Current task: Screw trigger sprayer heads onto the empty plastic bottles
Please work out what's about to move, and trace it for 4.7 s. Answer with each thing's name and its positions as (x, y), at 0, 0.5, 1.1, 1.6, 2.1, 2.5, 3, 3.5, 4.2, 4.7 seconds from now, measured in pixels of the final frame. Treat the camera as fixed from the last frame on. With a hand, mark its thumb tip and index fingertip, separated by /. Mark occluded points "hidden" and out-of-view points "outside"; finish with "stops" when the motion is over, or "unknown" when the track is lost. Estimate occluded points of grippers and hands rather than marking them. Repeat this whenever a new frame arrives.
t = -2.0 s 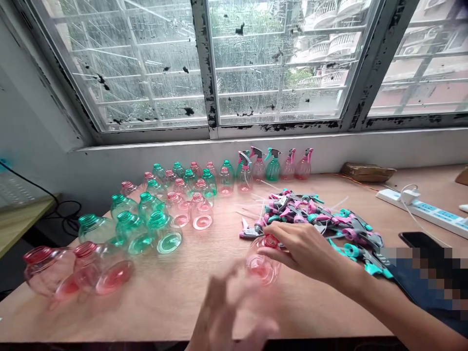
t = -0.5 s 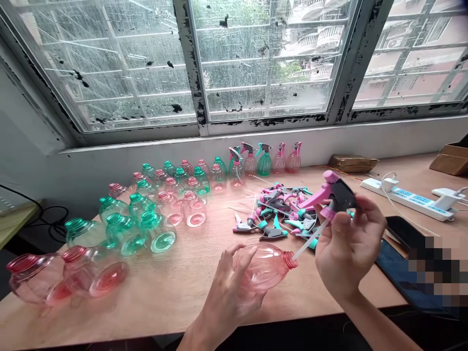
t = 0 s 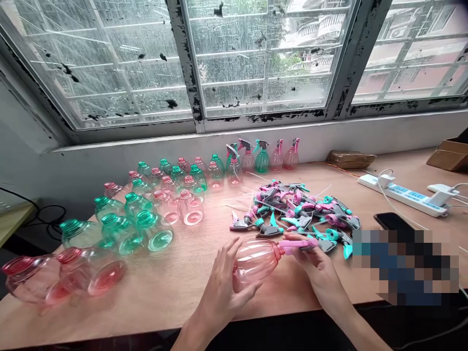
pink translucent plastic bottle: (255, 261) (254, 268) stops
pink and gray trigger sprayer head: (298, 247) (299, 252) (306, 256) (305, 262) (307, 260) (307, 257) (309, 264) (312, 257) (310, 260) (308, 262)
left hand: (254, 281)/(243, 241) (244, 269)/(236, 240) (249, 299)/(237, 242) (247, 290)/(233, 241) (242, 283)/(233, 242) (245, 289)/(236, 242) (236, 272)/(230, 239) (248, 296)/(235, 243) (248, 296)/(230, 241) (249, 297)/(230, 241)
right hand: (294, 249)/(288, 240) (291, 253)/(290, 263) (287, 265)/(287, 256) (285, 268)/(286, 267) (286, 268)/(287, 272) (288, 262)/(288, 258) (284, 271)/(286, 272) (290, 260)/(286, 262) (287, 265)/(282, 260) (287, 267)/(280, 255)

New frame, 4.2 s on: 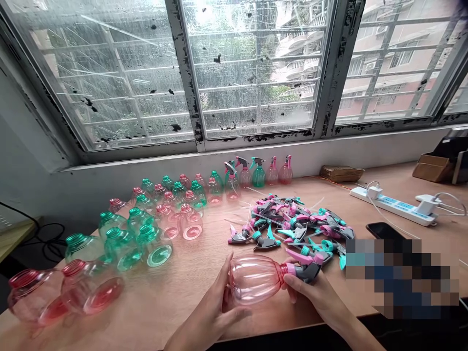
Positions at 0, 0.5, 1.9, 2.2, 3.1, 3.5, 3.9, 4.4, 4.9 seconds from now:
right hand: (284, 275)/(280, 271) (284, 277)/(278, 267) (282, 283)/(283, 294) (282, 285)/(283, 291) (281, 285)/(284, 296) (281, 282)/(289, 297) (281, 283)/(289, 296) (281, 282)/(285, 290) (281, 283)/(283, 288)

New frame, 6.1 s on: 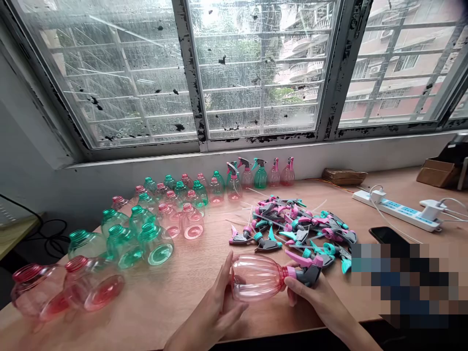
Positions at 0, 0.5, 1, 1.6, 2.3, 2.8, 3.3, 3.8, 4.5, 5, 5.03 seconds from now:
right hand: (284, 276)/(284, 283) (282, 283)/(284, 290) (283, 283)/(283, 293) (282, 282)/(288, 298) (282, 283)/(286, 296) (282, 282)/(284, 292) (284, 281)/(282, 291) (283, 282)/(283, 294) (284, 280)/(280, 282) (283, 282)/(285, 294) (283, 281)/(285, 295)

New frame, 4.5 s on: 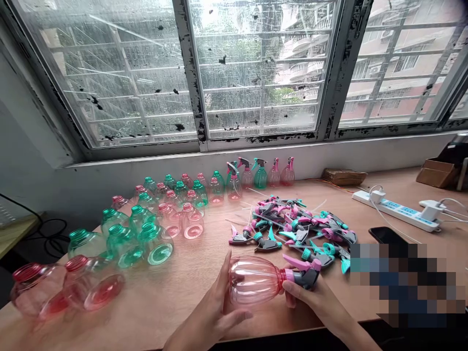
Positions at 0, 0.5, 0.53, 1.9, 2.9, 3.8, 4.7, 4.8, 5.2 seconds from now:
pink and gray trigger sprayer head: (305, 276) (305, 276) (305, 276) (305, 275) (305, 277) (308, 285) (314, 279) (313, 278) (311, 274)
left hand: (247, 311)/(229, 252) (244, 305)/(229, 251) (246, 306)/(228, 251) (246, 307)/(228, 251) (249, 306)/(233, 250) (246, 303)/(240, 257) (247, 309)/(231, 253) (247, 310)/(230, 252) (247, 305)/(236, 255)
right hand: (284, 280)/(280, 281) (284, 281)/(285, 294) (284, 281)/(285, 294) (284, 280)/(281, 283) (284, 282)/(284, 292) (284, 287)/(280, 272) (290, 287)/(283, 281) (289, 285)/(283, 277) (289, 280)/(286, 273)

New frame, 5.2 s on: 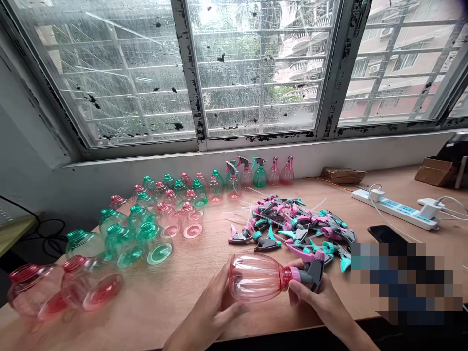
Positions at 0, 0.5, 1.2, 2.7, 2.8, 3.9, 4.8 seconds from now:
left hand: (246, 304)/(235, 254) (245, 305)/(224, 251) (247, 315)/(226, 253) (248, 313)/(232, 255) (247, 310)/(229, 252) (246, 309)/(230, 251) (249, 314)/(228, 251)
right hand: (289, 279)/(285, 272) (287, 280)/(285, 268) (289, 283)/(290, 277) (287, 288)/(286, 279) (288, 287)/(286, 279) (287, 282)/(285, 275) (287, 281)/(287, 276)

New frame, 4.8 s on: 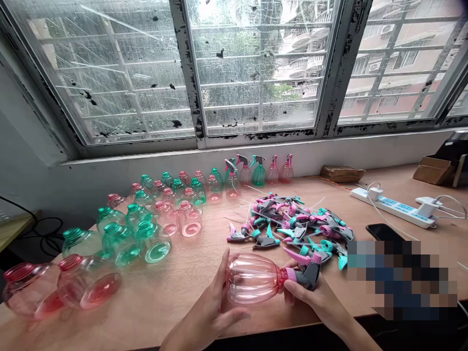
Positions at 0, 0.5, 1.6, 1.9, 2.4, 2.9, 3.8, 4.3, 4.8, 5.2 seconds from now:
left hand: (246, 313)/(226, 250) (244, 308)/(227, 251) (244, 306)/(229, 251) (245, 309)/(223, 249) (243, 303)/(225, 249) (241, 300)/(226, 249) (245, 303)/(226, 248) (246, 305)/(233, 251) stops
right hand: (285, 279)/(285, 274) (284, 279)/(282, 272) (285, 278)/(282, 272) (283, 281)/(280, 270) (282, 280)/(279, 272) (282, 280)/(279, 276) (282, 278)/(279, 262) (285, 279)/(280, 269) (283, 280)/(285, 294) (280, 279)/(275, 264)

